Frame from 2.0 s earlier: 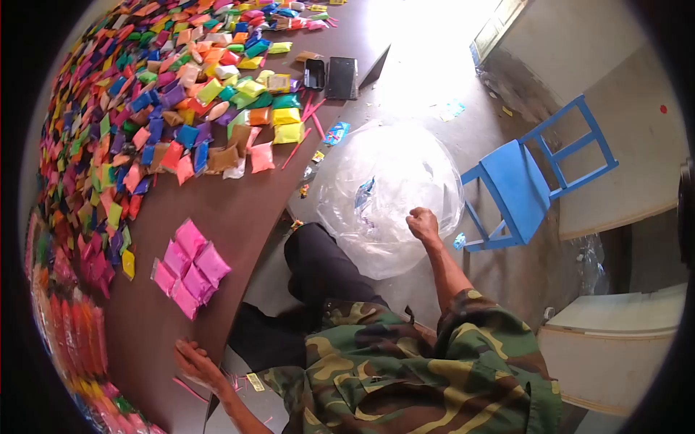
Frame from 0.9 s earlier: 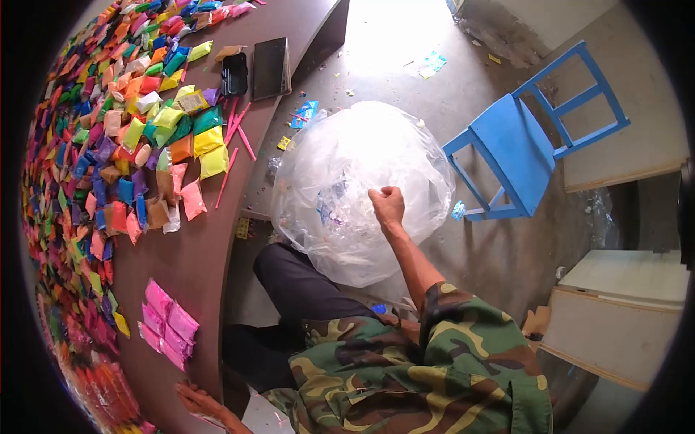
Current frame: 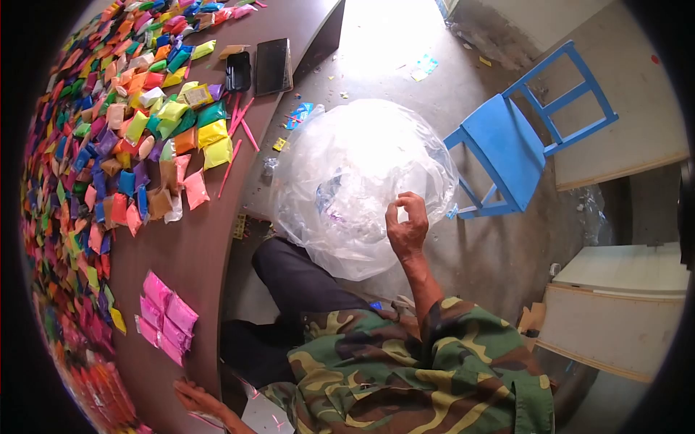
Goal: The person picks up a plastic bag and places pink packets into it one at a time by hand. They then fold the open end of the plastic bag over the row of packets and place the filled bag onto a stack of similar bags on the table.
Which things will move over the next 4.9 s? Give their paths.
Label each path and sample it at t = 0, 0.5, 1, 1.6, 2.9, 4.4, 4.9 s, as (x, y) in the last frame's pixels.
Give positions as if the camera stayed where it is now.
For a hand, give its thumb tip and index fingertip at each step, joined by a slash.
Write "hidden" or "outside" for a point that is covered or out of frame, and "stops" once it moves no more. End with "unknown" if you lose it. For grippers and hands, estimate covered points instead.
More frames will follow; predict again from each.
left hand: (173, 381)/(182, 377) (173, 384)/(184, 378) (178, 395)/(190, 387) (200, 390)/(208, 381) (263, 337)/(259, 340) (284, 324)/(277, 327) (279, 337)/(272, 340)
right hand: (395, 205)/(399, 204) (432, 197)/(434, 196) (465, 186)/(456, 182) (442, 189)/(434, 187) (380, 136)/(392, 139) (380, 184)/(395, 168) (419, 176)/(422, 170)

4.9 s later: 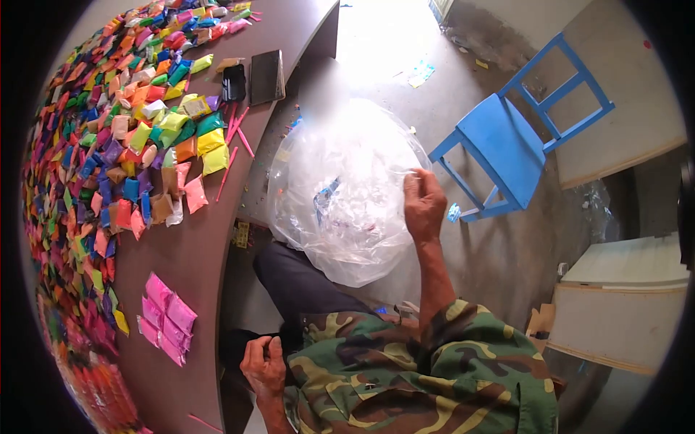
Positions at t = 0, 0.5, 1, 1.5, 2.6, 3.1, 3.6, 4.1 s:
clear plastic bag: (400, 179) (302, 279) (243, 357) (240, 357) (246, 376) (237, 377) (239, 375) (244, 377)
left hand: (275, 338)/(269, 340) (257, 359)/(229, 332) (204, 384)/(218, 386) (209, 395)/(225, 401) (210, 407)/(214, 403) (207, 414)/(221, 413) (215, 415)/(231, 415) (224, 419)/(232, 417)
right hand: (410, 175)/(414, 169) (335, 247)/(308, 232) (289, 292)/(283, 282) (285, 290)/(280, 275) (282, 293)/(269, 290) (270, 306)/(255, 291) (249, 308)/(254, 302) (263, 279)/(264, 266)

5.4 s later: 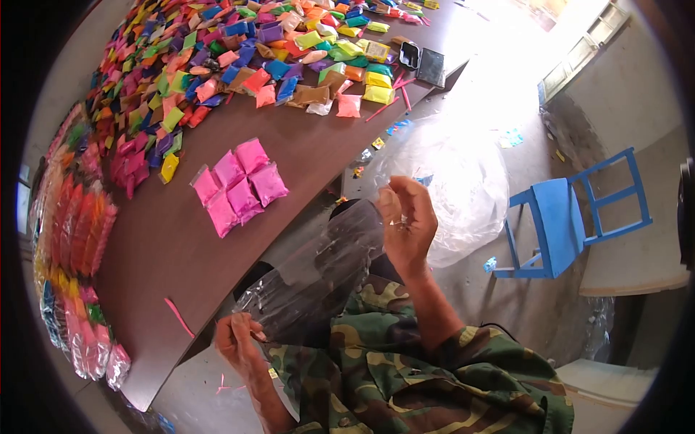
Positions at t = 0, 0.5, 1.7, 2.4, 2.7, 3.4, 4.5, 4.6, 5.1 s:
clear plastic bag: (318, 266) (311, 282) (406, 244) (399, 246) (379, 234) (403, 253) (392, 249) stops
left hand: (234, 313)/(249, 322) (229, 308)/(240, 309) (314, 302)/(320, 306) (346, 254)/(342, 251) (343, 233)/(348, 225) (389, 259)/(391, 245) (366, 247)/(366, 240) (367, 247)/(367, 241) (381, 271)/(372, 242)
right hand: (385, 195)/(397, 179) (369, 212)/(380, 188) (413, 246)/(407, 254) (397, 261)/(361, 248) (413, 220)/(393, 207) (425, 224)/(406, 210) (426, 241)/(404, 222) (424, 243)/(403, 217) (429, 214)/(415, 194)

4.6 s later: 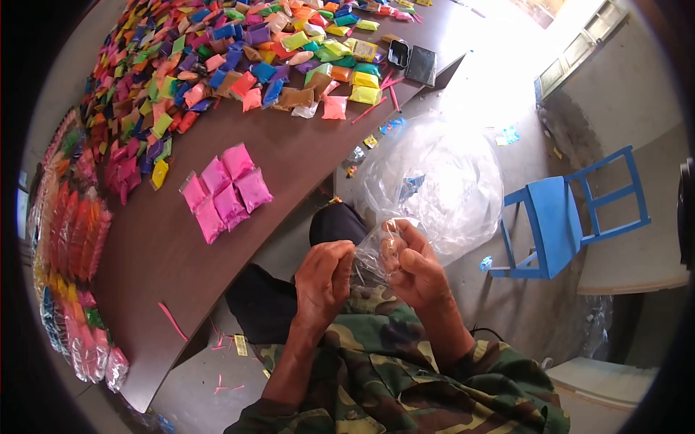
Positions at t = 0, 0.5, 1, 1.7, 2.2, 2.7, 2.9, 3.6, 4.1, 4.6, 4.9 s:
clear plastic bag: (375, 256) (379, 252) (382, 235) (358, 230) (348, 238) (330, 265) (324, 265) (336, 253) (346, 246) (357, 248) (372, 235)
left hand: (350, 254)/(349, 248) (364, 278)/(354, 250) (352, 266)/(341, 253) (328, 243)/(325, 234) (302, 233)/(306, 231) (283, 242)/(289, 244) (274, 243)/(282, 245) (384, 300)/(383, 286) (386, 302)/(387, 286) (277, 204)/(245, 164) (272, 199)/(249, 163)
right hand: (406, 251)/(386, 223) (414, 220)/(400, 199) (424, 204)/(411, 186) (399, 208)/(380, 193) (348, 259)/(341, 219) (365, 276)/(369, 246) (366, 269)/(376, 225) (391, 268)/(383, 238) (390, 268)/(391, 242) (412, 257)/(410, 237) (429, 249)/(426, 230)

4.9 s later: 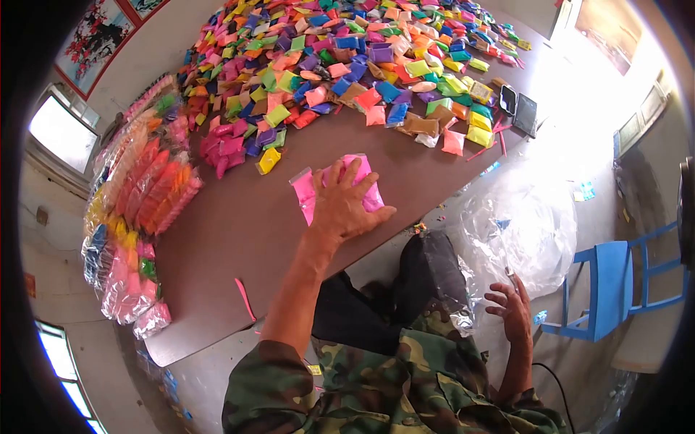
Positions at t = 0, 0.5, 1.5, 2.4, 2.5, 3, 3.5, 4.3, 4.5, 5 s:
clear plastic bag: (462, 266) (456, 232) (318, 194) (324, 195) (324, 189) (322, 191) (326, 186) (321, 190) (322, 179) (316, 199)
group of pink packets: (330, 191) (256, 216) (216, 246) stops
pair of pink packets: (370, 197) (284, 219) (239, 245) stops
left hand: (388, 214)/(371, 175) (299, 231)/(287, 202) (254, 256)/(233, 227) (236, 295)/(231, 292) (226, 291)/(226, 291) (226, 291)/(228, 296) (227, 292)/(227, 296) (229, 289)/(226, 292) (229, 289)/(226, 292) (225, 283)/(221, 283)
right hand: (509, 288)/(508, 271) (508, 261)/(501, 243) (355, 196)/(366, 174) (354, 197)/(366, 176) (354, 197)/(365, 178) (353, 193)/(366, 176) (353, 187)/(366, 174) (356, 204)/(368, 171) (356, 206)/(370, 171) (351, 229)/(363, 195)

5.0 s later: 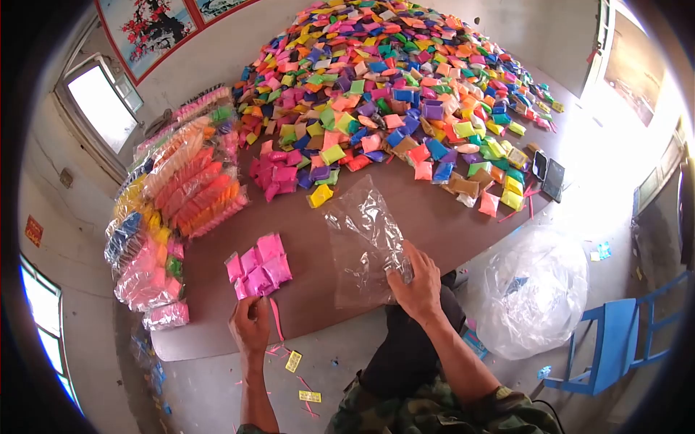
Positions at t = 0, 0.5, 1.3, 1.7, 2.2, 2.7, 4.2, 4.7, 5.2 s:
clear plastic bag: (366, 241) (357, 251) (360, 249) (359, 250) (356, 244) (360, 240) (364, 229) (366, 229) (372, 223)
pair of pink packets: (278, 270) (278, 270) (285, 275) (296, 276) (365, 275) (398, 280) (415, 273) (418, 271) (417, 263)
left hand: (264, 301)/(258, 300) (266, 282)/(261, 276) (288, 282)/(272, 262) (299, 289)/(287, 270) (364, 285)/(354, 266) (403, 291)/(393, 271) (414, 283)/(411, 262) (413, 284)/(410, 263) (421, 276)/(411, 247)
right hand: (394, 272)/(408, 243) (387, 277)/(402, 247) (388, 276)/(404, 249) (386, 278)/(403, 249) (388, 275)/(402, 250) (412, 259)/(406, 249) (397, 239)/(396, 237) (418, 242)/(415, 241) (416, 231)/(413, 234)

